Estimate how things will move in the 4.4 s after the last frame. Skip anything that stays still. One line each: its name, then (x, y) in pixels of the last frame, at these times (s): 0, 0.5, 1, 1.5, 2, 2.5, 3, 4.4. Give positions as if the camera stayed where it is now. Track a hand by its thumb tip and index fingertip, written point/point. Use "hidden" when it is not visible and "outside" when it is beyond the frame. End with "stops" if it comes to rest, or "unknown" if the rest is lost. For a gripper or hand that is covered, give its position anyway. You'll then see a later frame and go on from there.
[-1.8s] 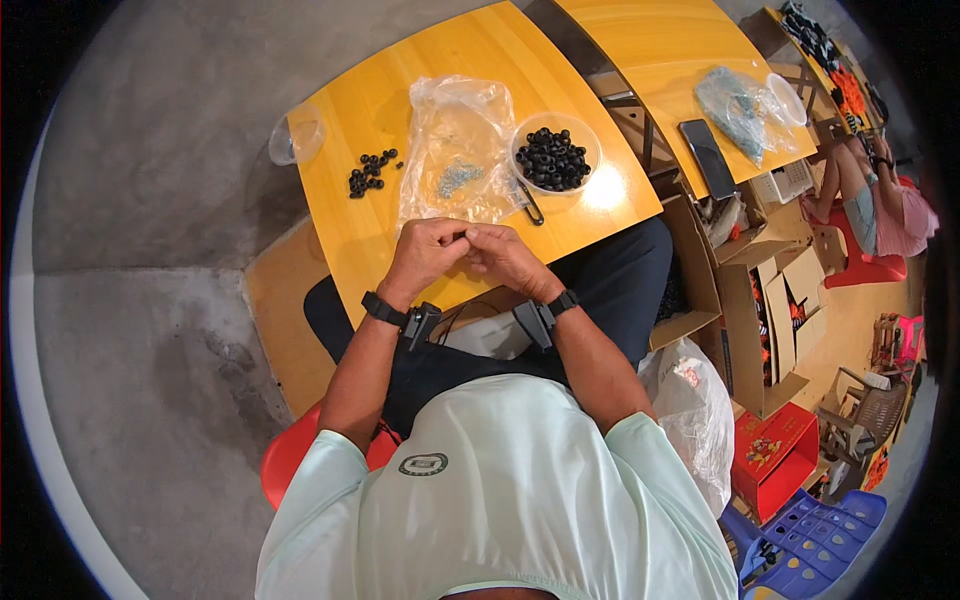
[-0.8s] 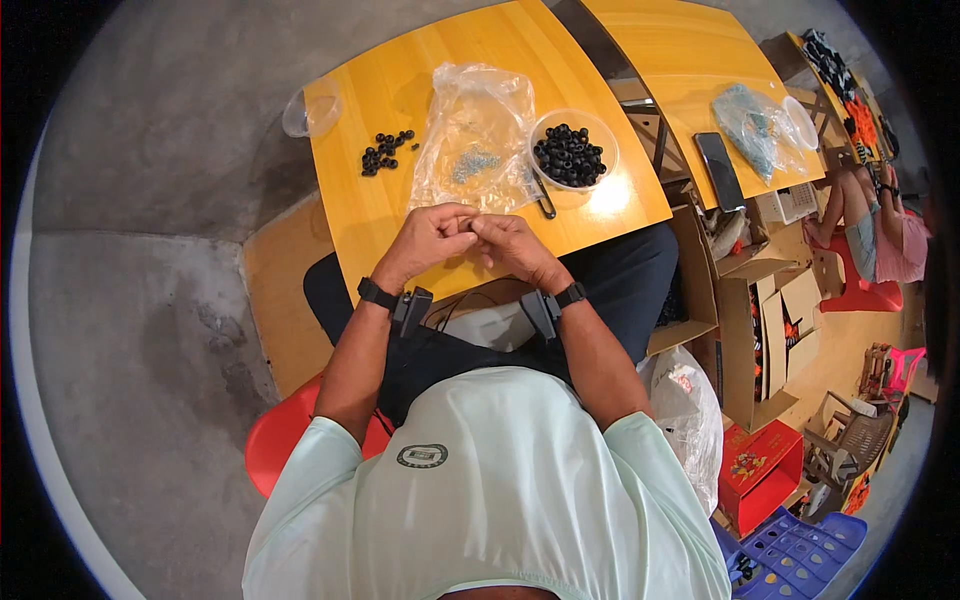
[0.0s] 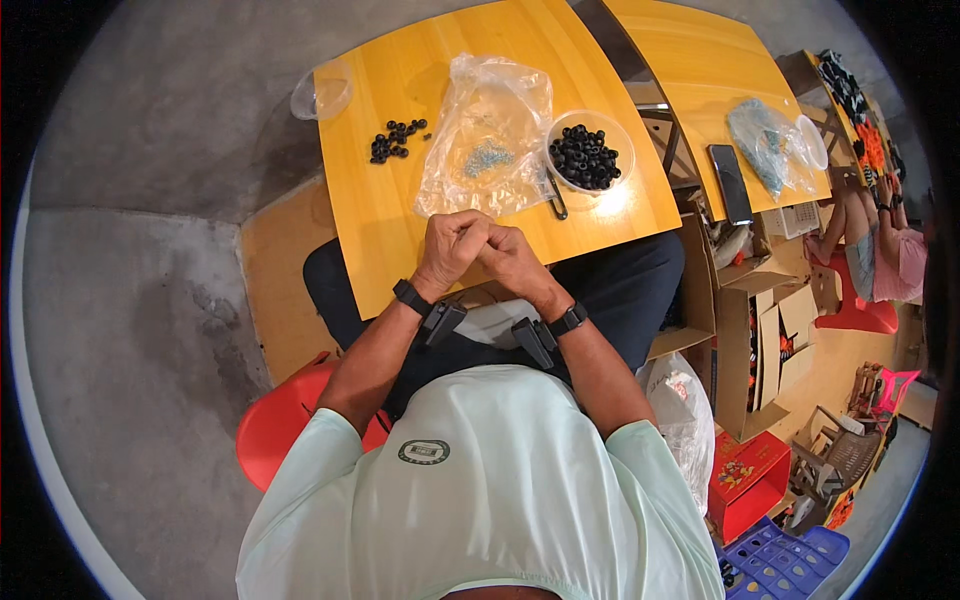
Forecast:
black plastic bead: hidden hidden hidden (493, 235) (486, 245) (484, 253) (483, 245) (484, 255)
left hand: (484, 222)/(489, 231) (495, 228)/(487, 239) (492, 228)/(488, 240) (497, 245)/(495, 228) (491, 251)/(487, 241) (485, 261)/(486, 248) (486, 252)/(487, 248) (475, 261)/(480, 250)
right hand: (467, 237)/(459, 243) (472, 243)/(473, 260) (477, 245)/(475, 258) (508, 223)/(485, 238) (499, 232)/(480, 252) (497, 242)/(482, 265) (493, 238)/(474, 256) (494, 254)/(472, 258)

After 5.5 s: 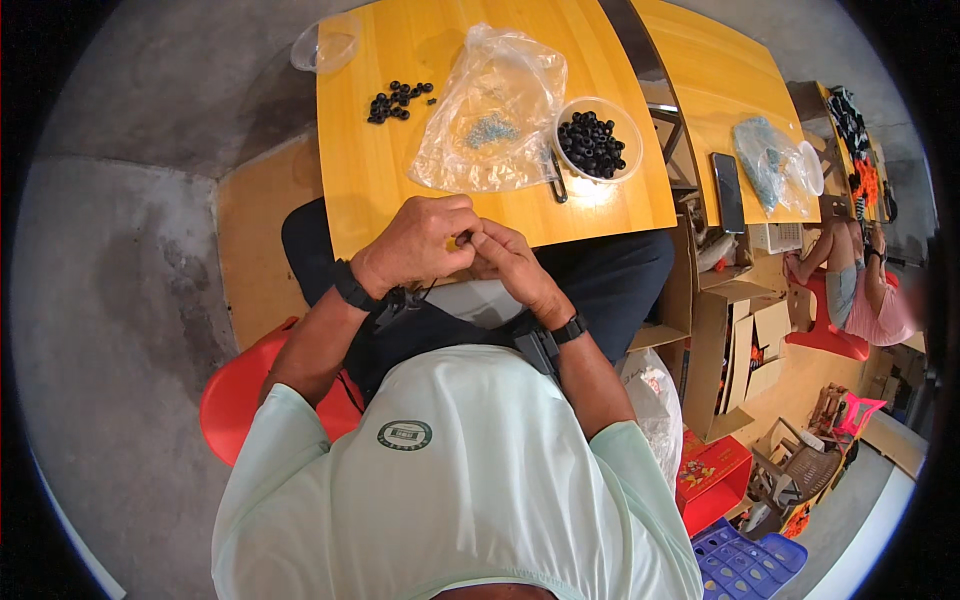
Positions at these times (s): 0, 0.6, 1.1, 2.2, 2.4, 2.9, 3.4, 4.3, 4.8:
black plastic bead: (462, 238) hidden hidden (498, 232) (499, 237) (501, 245) (495, 244) hidden hidden
left hand: (468, 242)/(472, 233) (496, 218)/(490, 225) (491, 210)/(502, 224) (496, 242)/(507, 217) (500, 247)/(507, 223) (507, 260)/(519, 235) (500, 252)/(508, 237) (494, 213)/(500, 213) (493, 192)/(498, 194)
right hand: (474, 234)/(461, 244) (468, 235)/(454, 238) (464, 238)/(451, 231) (518, 222)/(472, 216) (524, 229)/(477, 229) (527, 241)/(475, 244) (523, 232)/(477, 247) (460, 237)/(446, 223) (471, 213)/(453, 208)

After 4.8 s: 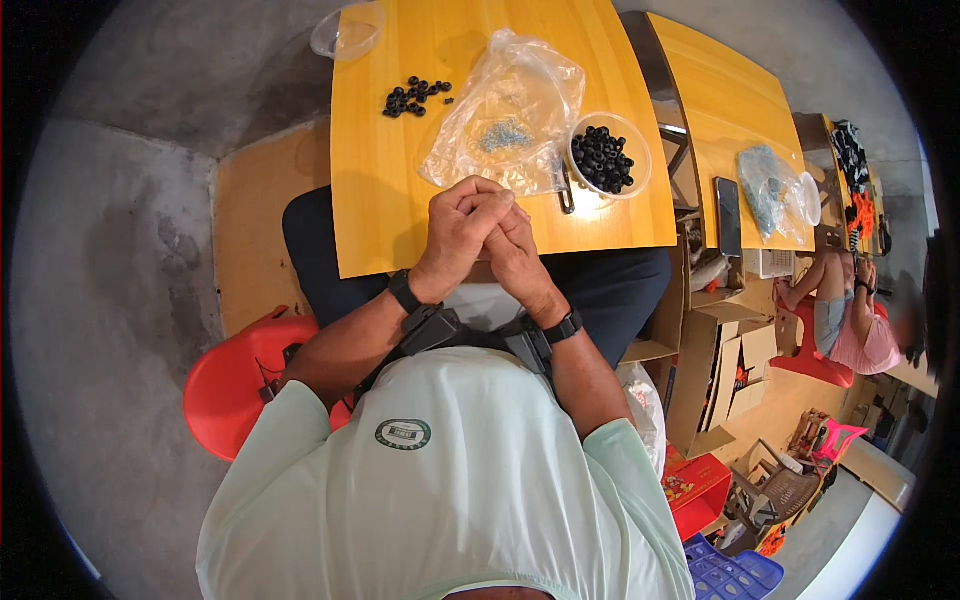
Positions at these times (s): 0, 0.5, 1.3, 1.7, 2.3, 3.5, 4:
small black plastic plug: (449, 100) (449, 100) (449, 100) (449, 100) hidden (419, 178) (427, 187)
left hand: (507, 196)/(511, 199) (446, 208)/(446, 199) (435, 205)/(432, 209) (410, 153)/(409, 151) (446, 105)/(443, 99) (409, 178)/(407, 173) (424, 191)/(424, 184)
right hand: (482, 214)/(464, 209) (548, 219)/(507, 218) (694, 272)/(687, 248) (675, 317)/(671, 312) (678, 321)/(670, 313) (497, 208)/(483, 212) (500, 209)/(486, 212)

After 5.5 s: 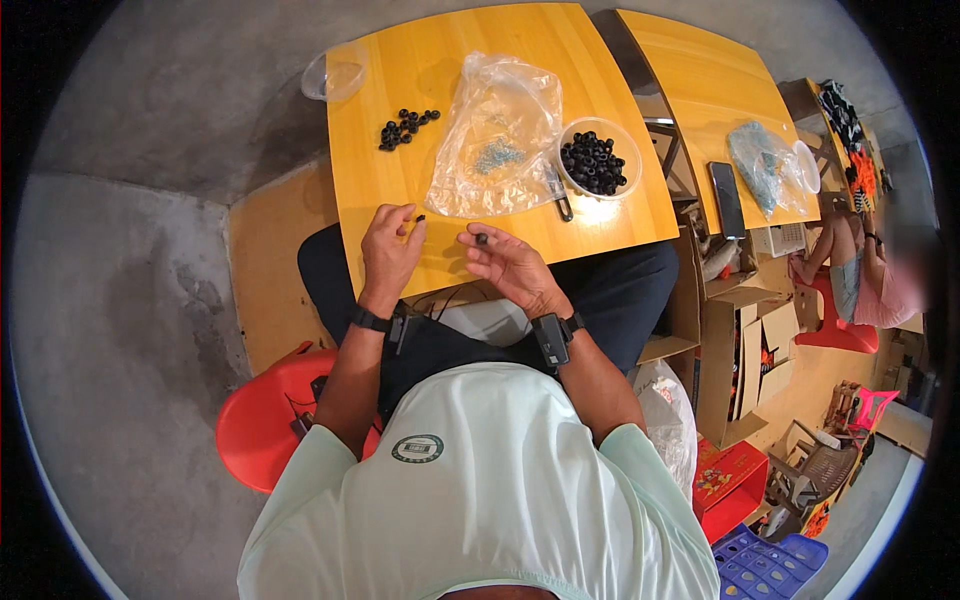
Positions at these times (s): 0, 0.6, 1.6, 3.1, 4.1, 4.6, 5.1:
small black plastic plug: (420, 219) (419, 218) (419, 218) (419, 218) (499, 209) hidden hidden
black plastic bead: (482, 238) (478, 243) (521, 207) (514, 208) stops
left hand: (422, 227)/(415, 211) (479, 251)/(480, 235) (470, 171)/(468, 163) (515, 217)/(516, 207) (488, 215)/(491, 206) (504, 213)/(512, 203) (505, 213)/(516, 205)
right hand: (490, 241)/(470, 229) (492, 239)/(466, 240) (531, 206)/(516, 211) (525, 206)/(512, 211) stops

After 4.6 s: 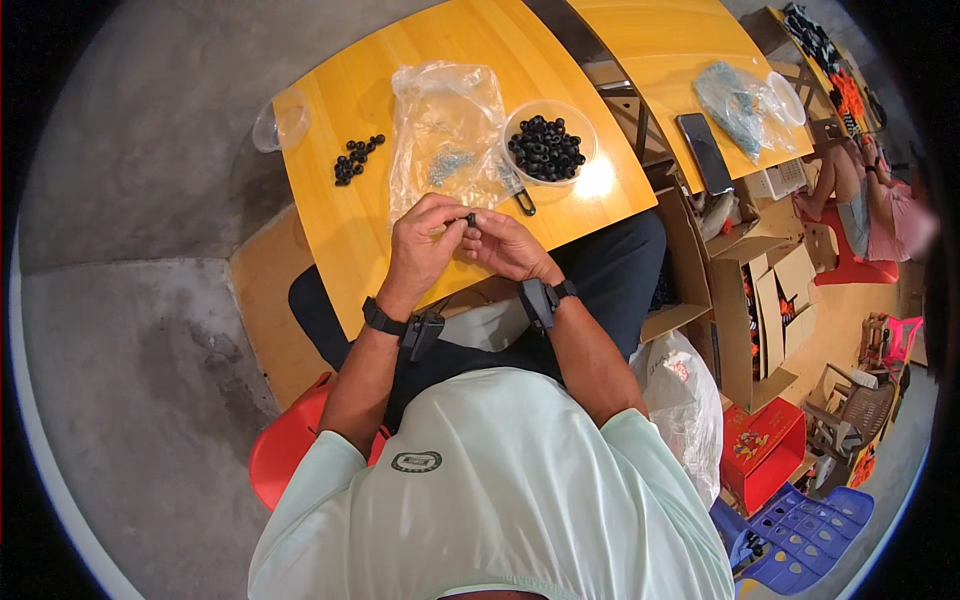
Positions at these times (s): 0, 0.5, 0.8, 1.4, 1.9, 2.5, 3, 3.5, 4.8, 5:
left hand: (460, 224)/(467, 212) (461, 224)/(469, 213) (462, 223)/(469, 212) (466, 227)/(468, 214) (459, 227)/(465, 212) (466, 224)/(470, 212) (464, 229)/(466, 219) (464, 229)/(468, 218) (489, 227)/(491, 228) (487, 233)/(489, 238)

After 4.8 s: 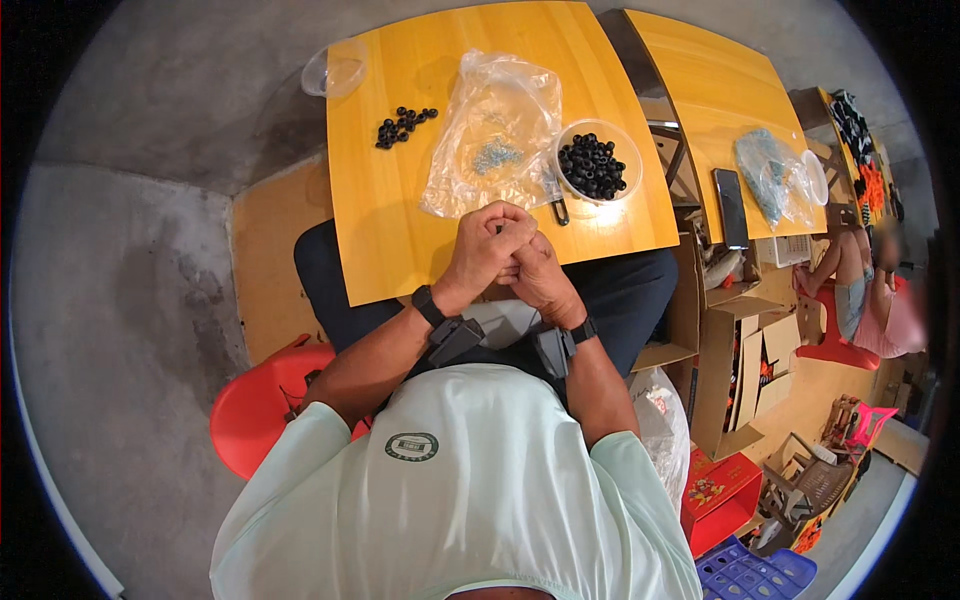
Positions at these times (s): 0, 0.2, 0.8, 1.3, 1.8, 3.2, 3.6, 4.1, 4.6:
small black plastic plug: hidden hidden hidden hidden hidden (380, 148) (390, 161) (404, 177) (418, 195)
left hand: (526, 225)/(525, 226) (525, 230)/(524, 235) (467, 198)/(476, 206) (400, 210)/(405, 216) (387, 156)/(380, 143) (382, 154)/(378, 147) (389, 169)/(386, 165) (429, 210)/(423, 207) (417, 199)/(417, 196)
right hand: (503, 232)/(487, 234) (498, 237)/(484, 232) (550, 232)/(529, 245) (704, 301)/(694, 299) (698, 299)/(688, 291) (526, 201)/(510, 201) (527, 201)/(514, 202) (525, 199)/(509, 200) (516, 203)/(494, 201)

